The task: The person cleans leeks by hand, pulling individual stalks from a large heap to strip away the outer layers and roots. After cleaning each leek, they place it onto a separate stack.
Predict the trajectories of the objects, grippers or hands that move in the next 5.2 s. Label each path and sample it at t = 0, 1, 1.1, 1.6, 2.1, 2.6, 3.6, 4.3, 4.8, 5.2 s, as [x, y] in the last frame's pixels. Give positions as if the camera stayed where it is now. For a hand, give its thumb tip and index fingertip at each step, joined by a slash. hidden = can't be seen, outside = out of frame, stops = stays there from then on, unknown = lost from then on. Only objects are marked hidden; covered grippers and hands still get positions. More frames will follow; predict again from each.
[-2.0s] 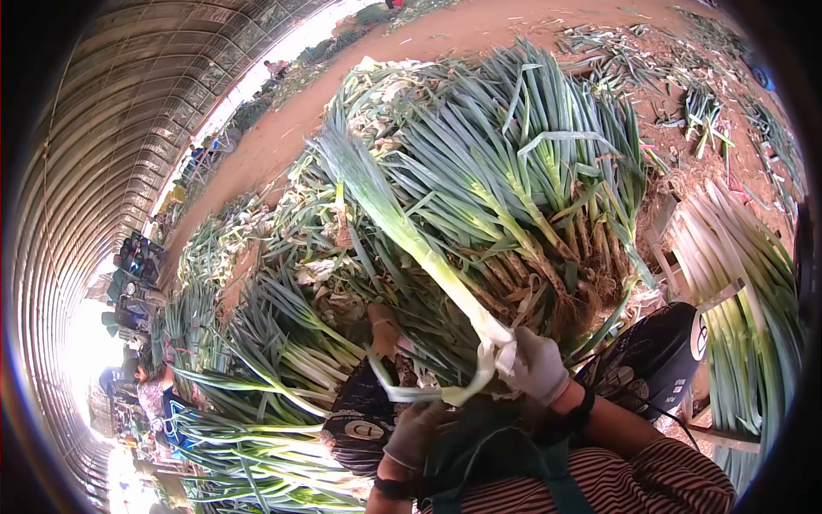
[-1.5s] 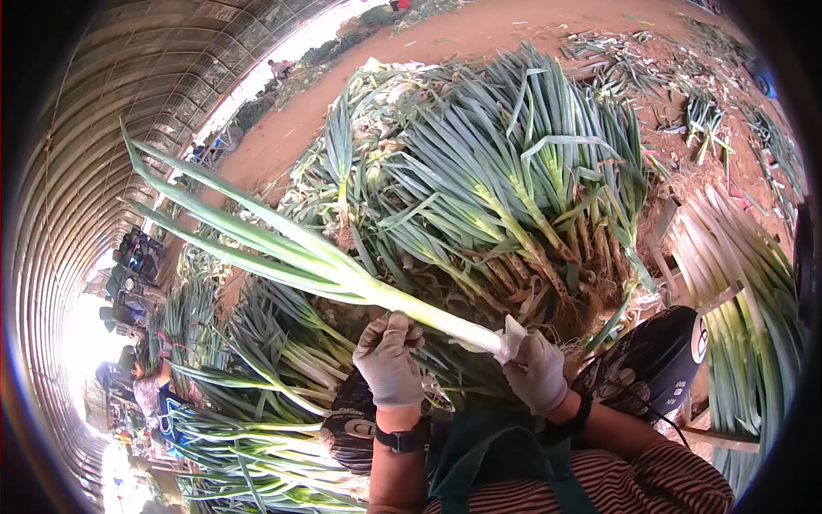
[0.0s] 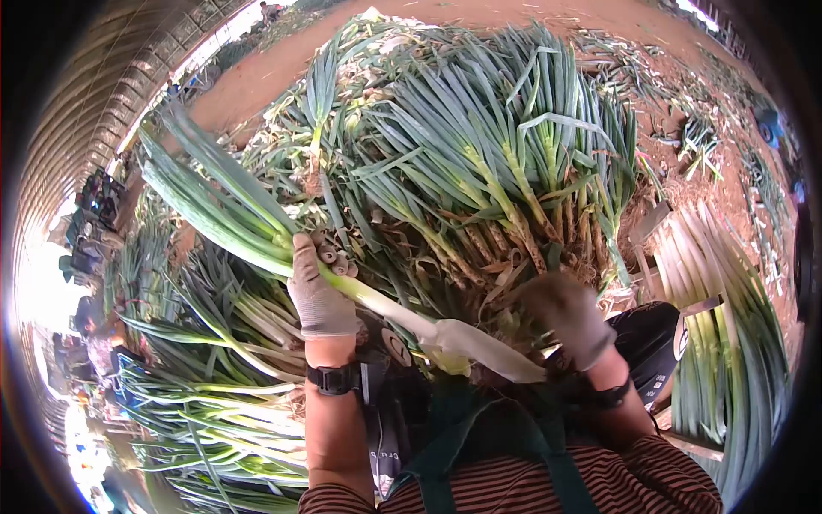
leek with long white stalk: [315, 267] [307, 310] [315, 305] [307, 317] [309, 326] [299, 332] [285, 409] [273, 408] stops
left hand: [300, 234]/[321, 238] [269, 288]/[289, 280] [279, 286]/[300, 278] [277, 282]/[298, 287] [276, 286]/[294, 289] [264, 295]/[278, 294] [294, 417]/[275, 396] [266, 427]/[250, 398] [285, 399]/[268, 388] [284, 401]/[266, 390]
right hand: [521, 318]/[516, 293] [479, 357]/[459, 311] [406, 353]/[390, 312] [484, 398]/[481, 401] [444, 385]/[435, 360] [497, 386]/[496, 375] [374, 319]/[374, 297] [390, 340]/[389, 331] stops

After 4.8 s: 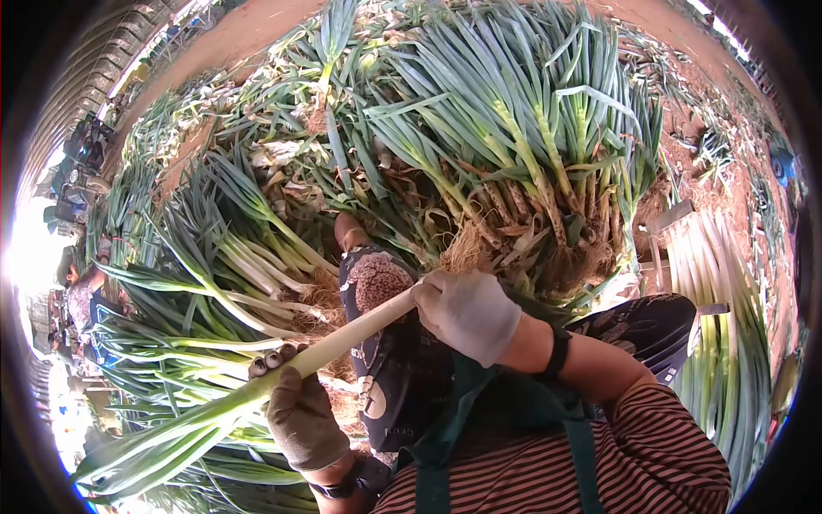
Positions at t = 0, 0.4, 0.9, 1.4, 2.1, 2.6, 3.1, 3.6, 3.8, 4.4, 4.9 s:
leek with long white stalk: [276, 379] [277, 380] [275, 386] [281, 408] [188, 352] [176, 349] hidden hidden hidden hidden hidden
leek with broad leaves and dirty stalk: [434, 172] [434, 172] [434, 172] [434, 172] [434, 172] [434, 172] [436, 165] [412, 185] [361, 219] [340, 226] [329, 247]
left hand: [286, 373]/[264, 358] [284, 375]/[262, 360] [284, 382]/[259, 371] [283, 410]/[260, 408] [161, 305]/[170, 302] [146, 324]/[150, 322] [267, 223]/[278, 214] [381, 222]/[400, 233] [371, 221]/[386, 227] [342, 242]/[361, 221] [324, 255]/[333, 225]
right hand: [429, 307]/[425, 293] [424, 302]/[425, 292] [413, 316]/[419, 298] [441, 282]/[450, 250] [419, 404]/[439, 394] [519, 364]/[529, 343] [474, 219]/[486, 217] [464, 260]/[472, 252] [447, 288]/[455, 269] [380, 254]/[386, 266] [487, 289]/[496, 273]

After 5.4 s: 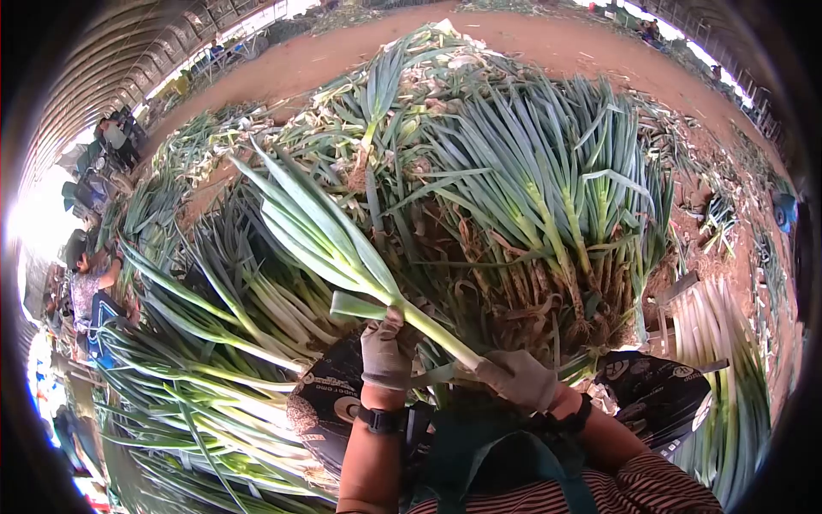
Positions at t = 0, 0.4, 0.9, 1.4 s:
leek with broad leaves and dirty stalk: [385, 296] [410, 281] [416, 273] [374, 293]
left hand: [393, 308]/[401, 301] [432, 316]/[432, 316] [511, 409]/[514, 391] [386, 293]/[391, 293]
right hand: [477, 372]/[479, 369] [492, 356]/[506, 341] [502, 336]/[516, 321] [513, 357]/[523, 326]

